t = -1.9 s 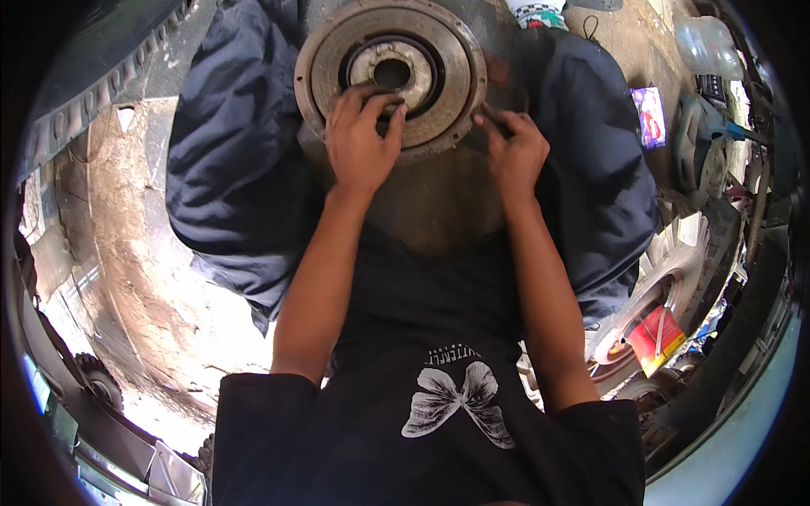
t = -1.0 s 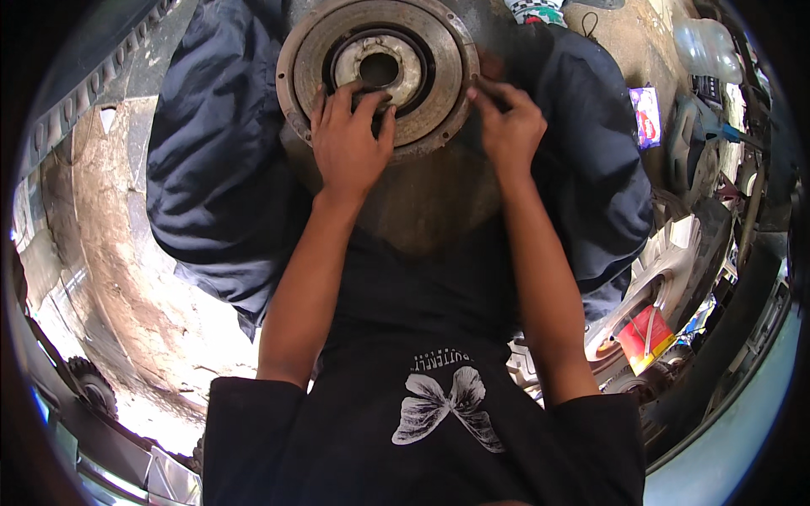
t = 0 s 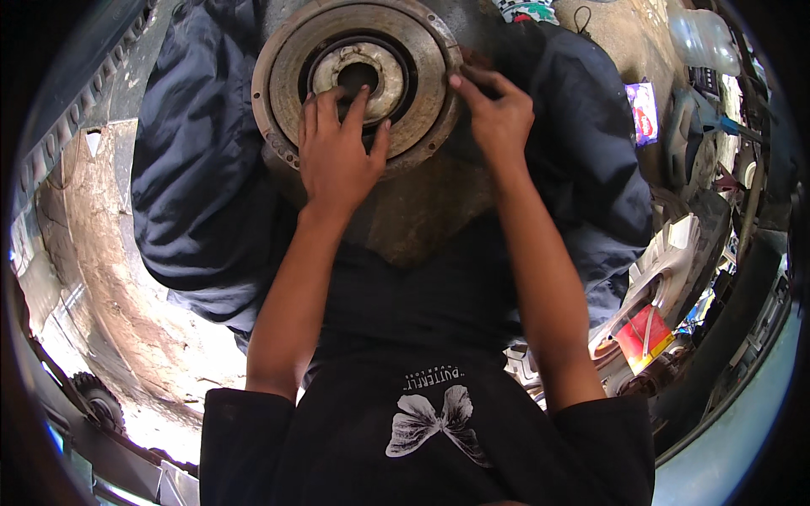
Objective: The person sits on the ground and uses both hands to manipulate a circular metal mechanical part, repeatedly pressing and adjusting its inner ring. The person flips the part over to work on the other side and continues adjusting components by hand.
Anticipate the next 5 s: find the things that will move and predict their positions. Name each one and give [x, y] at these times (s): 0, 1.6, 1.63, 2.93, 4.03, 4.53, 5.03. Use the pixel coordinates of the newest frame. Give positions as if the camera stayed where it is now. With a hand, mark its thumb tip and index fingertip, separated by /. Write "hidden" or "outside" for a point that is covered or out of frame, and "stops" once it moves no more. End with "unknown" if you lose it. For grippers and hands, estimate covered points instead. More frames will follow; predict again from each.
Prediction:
small folded piece of brown sandpaper: [467, 75] [467, 50] [464, 41] [457, 56] [462, 127] [452, 105] [456, 105]
left hand: [383, 124]/[366, 91] [393, 131]/[368, 98] [391, 129]/[367, 97] [392, 117]/[368, 92] [381, 147]/[373, 116] [399, 157]/[368, 116] [402, 161]/[372, 119]
right hand: [456, 81]/[469, 76] [455, 67]/[474, 58] [454, 64]/[471, 56] [448, 63]/[463, 52] [447, 128]/[456, 117] [443, 107]/[443, 99] [445, 107]/[447, 98]

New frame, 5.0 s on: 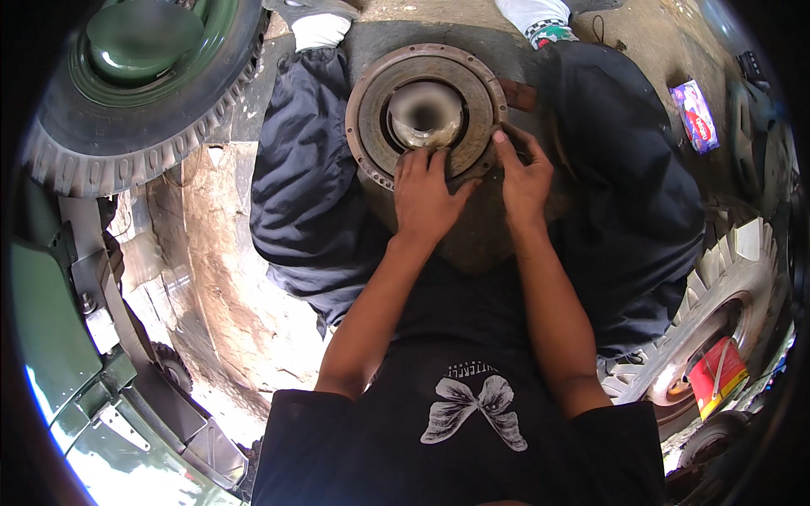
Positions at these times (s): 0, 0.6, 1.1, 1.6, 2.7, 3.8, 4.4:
round metal flywheel-like disc: [425, 116] [425, 116] [423, 120] [436, 133] stops
small folded piece of brown sandpaper: [506, 130] [413, 195] [362, 185] [357, 175] [379, 179] [424, 193] [414, 194]
left hand: [469, 183]/[441, 149] [397, 189]/[407, 188] [374, 172]/[371, 174] [364, 164]/[372, 164] [369, 176]/[363, 172] [414, 204]/[407, 186] [403, 192]/[394, 179]
right hand: [494, 132]/[500, 126] [425, 201]/[430, 179] [477, 78]/[498, 67] [501, 108]/[517, 111] [492, 98]/[508, 97] [431, 184]/[431, 165] [422, 187]/[424, 177]

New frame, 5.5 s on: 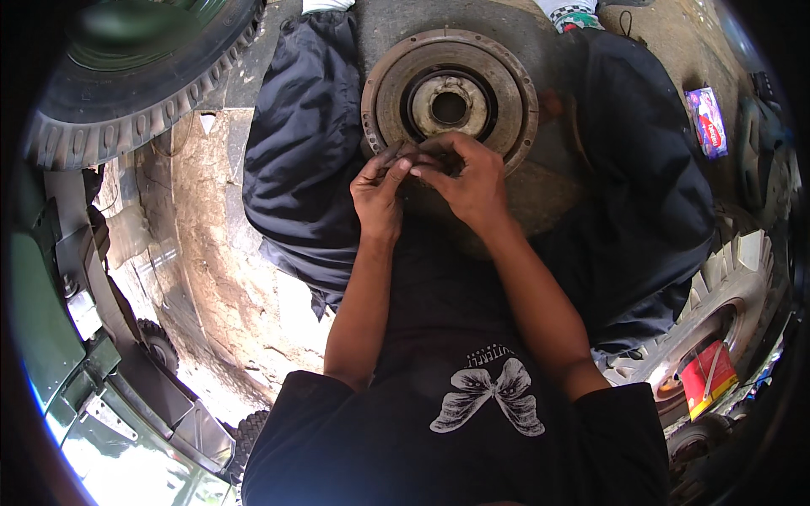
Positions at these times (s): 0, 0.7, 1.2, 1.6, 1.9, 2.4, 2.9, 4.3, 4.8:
round metal flywheel-like disc: [449, 109] [449, 109] [449, 109] [449, 109] [449, 109] [449, 109] [449, 110] [455, 95] [437, 124]
small folded piece of brown sandpaper: [418, 161] [413, 177] [407, 167] [412, 166] [423, 157] [431, 147] [562, 132] [562, 131] [573, 123]
left hand: [398, 158]/[401, 146] [391, 162]/[402, 155] [387, 153]/[393, 149] [390, 154]/[418, 158] [398, 159]/[429, 157] [414, 155]/[406, 135] [364, 85]/[373, 89] [386, 39]/[371, 37] [351, 124]/[353, 131]
right hand: [417, 169]/[428, 144] [417, 188]/[416, 162] [411, 181]/[413, 156] [416, 175]/[418, 159] [417, 166]/[421, 143] [432, 147]/[433, 129] [556, 115]/[559, 112] [555, 116]/[560, 114] [570, 111]/[571, 110]

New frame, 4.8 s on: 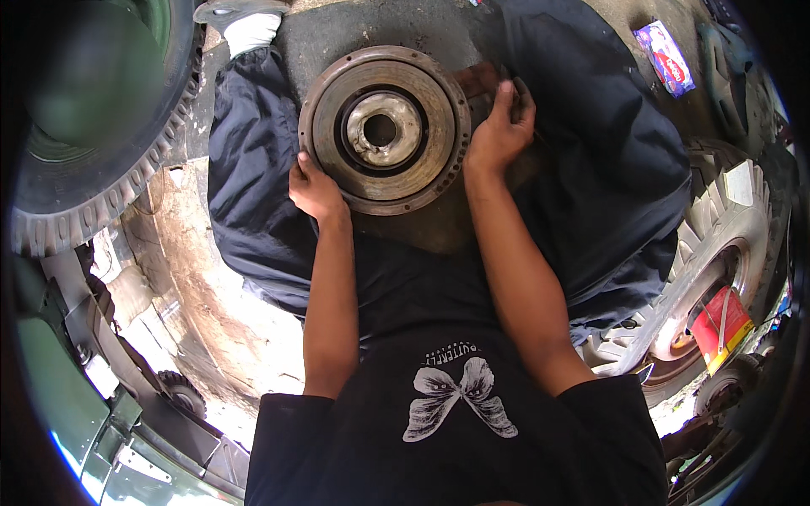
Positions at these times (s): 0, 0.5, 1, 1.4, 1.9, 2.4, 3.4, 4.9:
small folded piece of brown sandpaper: [515, 96] [500, 78] [480, 131] [485, 128] [488, 110] [491, 125] [483, 112] [491, 127]
left hand: [301, 152]/[306, 156] [320, 177]/[315, 172] [414, 106]/[388, 75] [416, 98]/[384, 67] stops
right hand: [507, 85]/[512, 83] [482, 66]/[492, 61] [467, 138]/[484, 128] [471, 131]/[487, 126] [473, 113]/[486, 115] [475, 120]/[489, 124] [469, 114]/[486, 116] [473, 115]/[482, 116]

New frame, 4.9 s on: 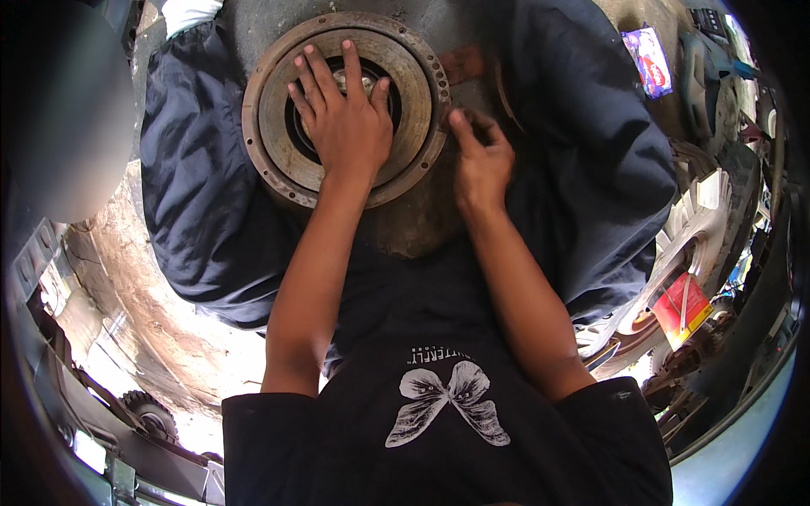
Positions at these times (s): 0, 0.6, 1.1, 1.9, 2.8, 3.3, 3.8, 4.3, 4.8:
small folded piece of brown sandpaper: [467, 116] [462, 73] [488, 91] [399, 132] [444, 107] [447, 100] [450, 80] [440, 57] [429, 55]
right hand: [450, 103]/[456, 103] [448, 74]/[451, 76] [470, 81]/[469, 82] [417, 137]/[424, 119] [439, 104]/[441, 103] [433, 92]/[448, 97] [434, 76]/[447, 80] [429, 65]/[442, 65] [418, 61]/[435, 58]

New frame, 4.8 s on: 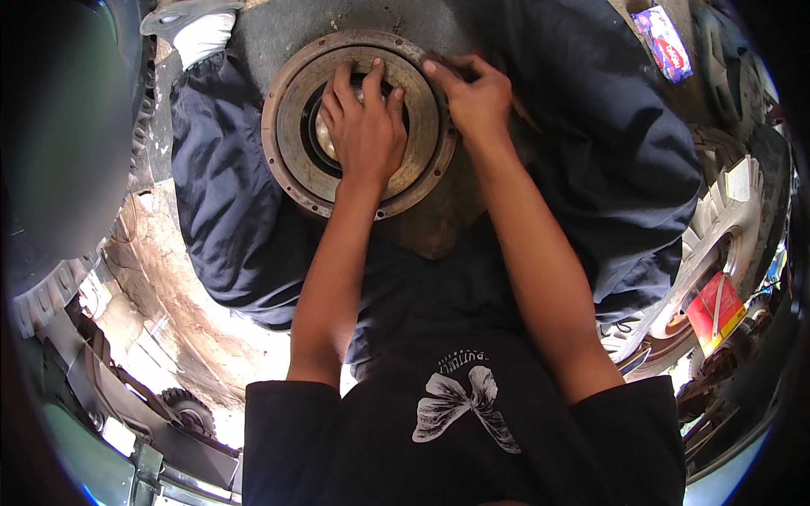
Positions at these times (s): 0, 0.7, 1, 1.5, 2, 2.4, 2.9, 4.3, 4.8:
small folded piece of brown sandpaper: [438, 62] [418, 32] [424, 39] [413, 31] [427, 49] [431, 53] [434, 55] [366, 21] [376, 25]
right hand: [426, 69]/[445, 63] [403, 43]/[430, 38] [405, 42]/[432, 39] [398, 40]/[426, 35] [412, 54]/[436, 49] [416, 57]/[442, 54] [415, 59]/[442, 53] [350, 35]/[380, 16] [364, 39]/[389, 19]

